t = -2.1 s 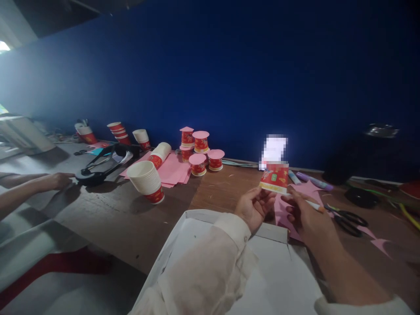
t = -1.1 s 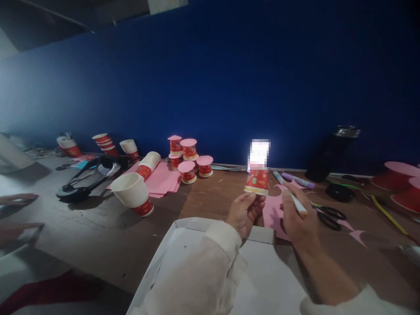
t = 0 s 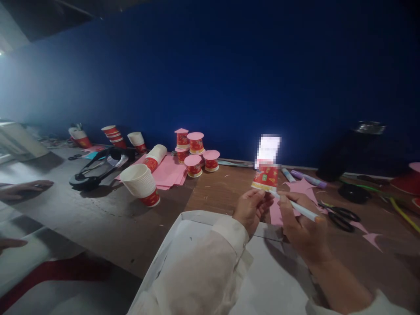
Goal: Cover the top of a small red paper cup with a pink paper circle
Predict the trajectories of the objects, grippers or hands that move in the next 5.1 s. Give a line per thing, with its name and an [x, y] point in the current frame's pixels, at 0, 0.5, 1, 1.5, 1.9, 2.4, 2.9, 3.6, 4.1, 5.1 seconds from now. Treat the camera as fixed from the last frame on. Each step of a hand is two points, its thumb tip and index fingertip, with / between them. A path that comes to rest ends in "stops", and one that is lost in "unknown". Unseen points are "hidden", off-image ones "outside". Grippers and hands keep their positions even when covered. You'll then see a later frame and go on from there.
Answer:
white marker with orange end: [300, 208] [302, 208] [302, 207] [301, 209] [303, 208] [302, 206] [310, 208] stops

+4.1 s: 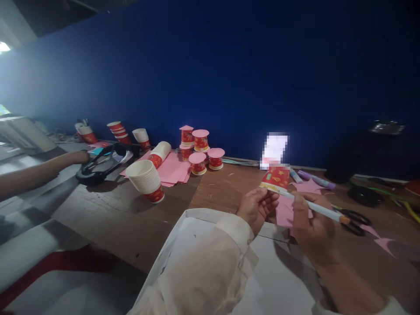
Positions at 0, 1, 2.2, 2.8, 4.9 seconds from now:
small red paper cup with yellow rim: [276, 179] [277, 179] [278, 179] [251, 171] [235, 172]
white marker with orange end: [319, 208] [319, 208] [322, 209] [288, 202] [284, 203]
left hand: [267, 187]/[269, 189] [268, 188]/[269, 190] [264, 189]/[267, 189] [250, 182]/[253, 184] [260, 193]/[259, 193]
right hand: [297, 197]/[293, 197] [295, 197]/[291, 197] [297, 198]/[291, 196] [282, 198]/[279, 190] [272, 200]/[273, 194]

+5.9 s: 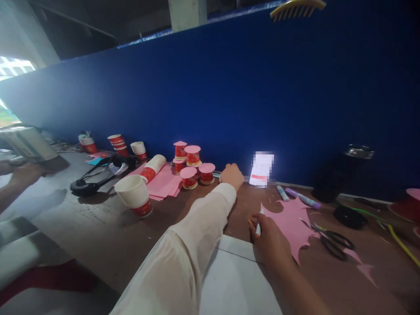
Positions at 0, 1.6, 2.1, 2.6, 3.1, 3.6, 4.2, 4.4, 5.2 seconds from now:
small red paper cup with yellow rim: hidden [233, 190] [241, 186] [237, 181] [264, 197] [305, 199] [314, 200] [316, 201] [328, 212]
white marker with orange end: [259, 224] [298, 219] [271, 218] [247, 217] [296, 221] [340, 232] [346, 232] hidden hidden
pink paper sheet with circular cutouts: [289, 223] [289, 223] [289, 223] [289, 223] [289, 223] [289, 223] [293, 237] [294, 232] [264, 221]
left hand: [240, 173]/[238, 171] [221, 195]/[222, 195] [228, 199]/[229, 200] [224, 195]/[225, 197] [247, 208]/[250, 210] [251, 211]/[253, 210] [271, 231]/[268, 220] [275, 222]/[276, 215] [248, 210]/[249, 210]
right hand: [254, 224]/[252, 216] [291, 211]/[289, 205] unknown

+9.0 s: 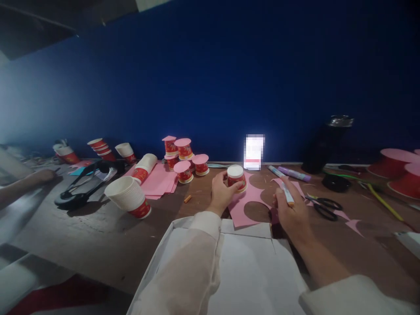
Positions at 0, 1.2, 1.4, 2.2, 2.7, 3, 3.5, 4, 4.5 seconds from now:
small red paper cup with yellow rim: [236, 179] [248, 182] [249, 182] [245, 186] stops
white marker with orange end: [287, 193] [289, 197] [287, 196] [285, 197] [276, 202] [271, 204] [262, 210] [254, 224] [272, 208]
left hand: [241, 183]/[231, 173] [253, 190]/[245, 176] [254, 191]/[247, 177] [224, 184]/[224, 180] [229, 207]/[228, 209] [230, 216]/[231, 214] [227, 210]/[228, 208] [230, 214]/[228, 205] [237, 221]/[234, 220]
right hand: [278, 189]/[280, 177] [277, 188]/[273, 184] [276, 188]/[271, 185] [274, 189]/[269, 188] [264, 197]/[261, 194] [262, 201]/[259, 197] [254, 207]/[250, 210] [245, 218]/[242, 219] [260, 204]/[257, 201]

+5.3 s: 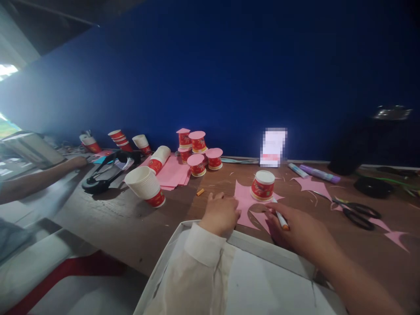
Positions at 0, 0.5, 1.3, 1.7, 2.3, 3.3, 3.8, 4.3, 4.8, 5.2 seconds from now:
white marker with orange end: [281, 219] [282, 218] [275, 225] [266, 229] [324, 207] [318, 204] [314, 203] [309, 201] [306, 195] [305, 195]
left hand: [240, 212]/[238, 213] [235, 205]/[230, 201] [222, 197]/[222, 191] [257, 182]/[246, 169] [270, 189]/[251, 167] [267, 195]/[256, 172] [267, 195]/[262, 175] [268, 186]/[269, 180] [266, 185]/[270, 186] [266, 185]/[269, 186]
right hand: [269, 213]/[264, 209] [270, 214]/[267, 211] [266, 224]/[259, 218] [258, 227]/[251, 222] [308, 189]/[297, 181] [301, 190]/[291, 185] [297, 191]/[297, 193] [294, 194]/[296, 193] [292, 192]/[292, 201] [290, 193]/[292, 204]

